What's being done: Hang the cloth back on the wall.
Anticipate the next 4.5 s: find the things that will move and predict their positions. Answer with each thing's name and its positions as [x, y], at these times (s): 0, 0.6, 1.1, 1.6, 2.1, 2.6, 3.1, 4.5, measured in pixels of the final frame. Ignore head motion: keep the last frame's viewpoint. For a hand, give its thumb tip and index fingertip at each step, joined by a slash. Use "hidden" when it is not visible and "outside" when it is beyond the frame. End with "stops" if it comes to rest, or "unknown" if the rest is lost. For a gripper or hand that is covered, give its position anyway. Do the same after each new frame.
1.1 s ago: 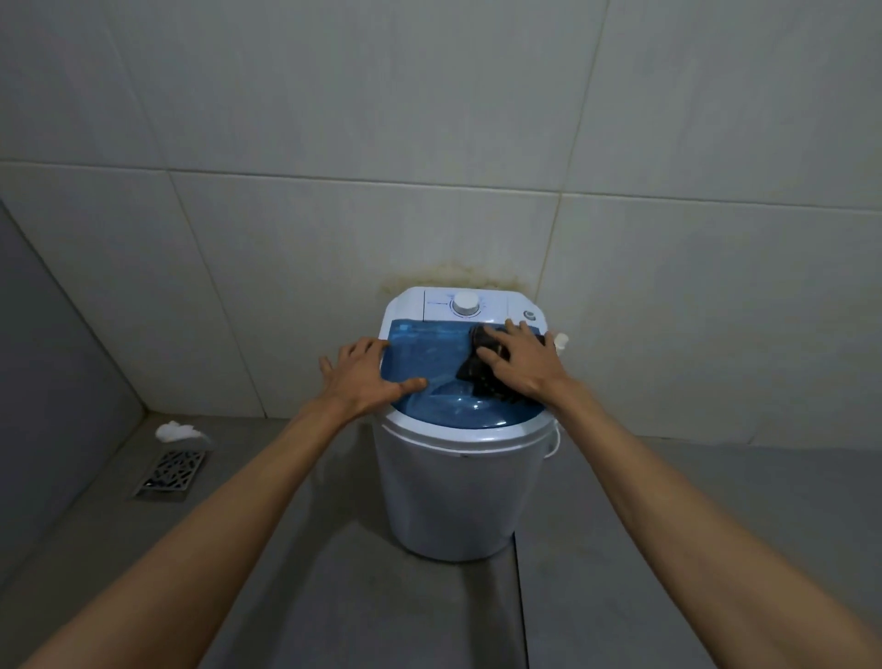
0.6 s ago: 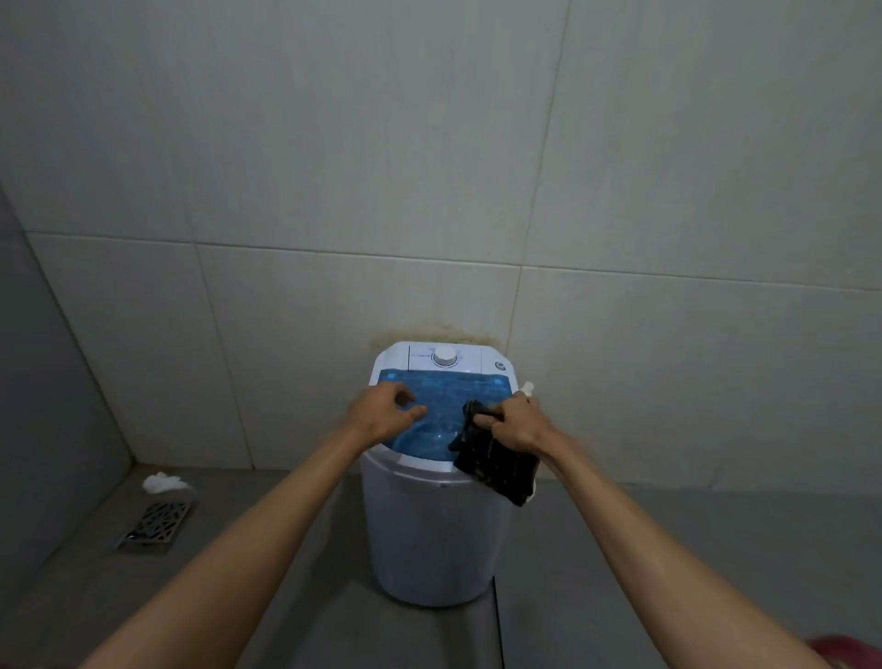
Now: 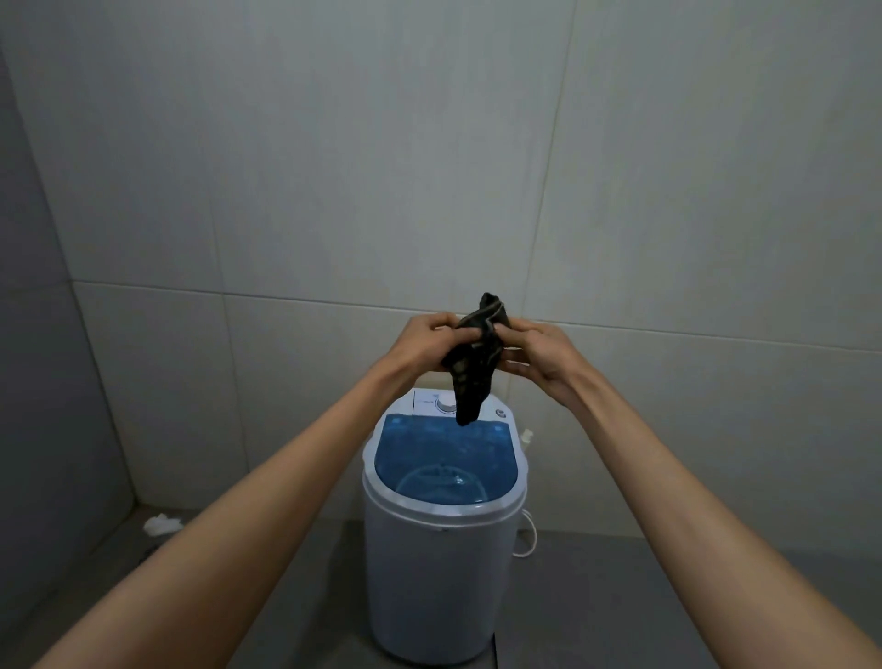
dark plaid cloth: [475, 357] [450, 335] [465, 324] [454, 326] [475, 336] [464, 353] [461, 381] outside
left hand: [477, 331]/[473, 337] [446, 279]/[448, 296] [463, 327]/[472, 305] [438, 300]/[455, 309] [476, 374]/[469, 325] [470, 313]/[464, 317] [421, 346]/[426, 350] outside
right hand: [493, 331]/[480, 323] [459, 310]/[447, 314] [486, 290]/[463, 306] [458, 338]/[450, 325] [488, 315]/[483, 316] [476, 344]/[471, 311] [502, 351]/[487, 349] outside

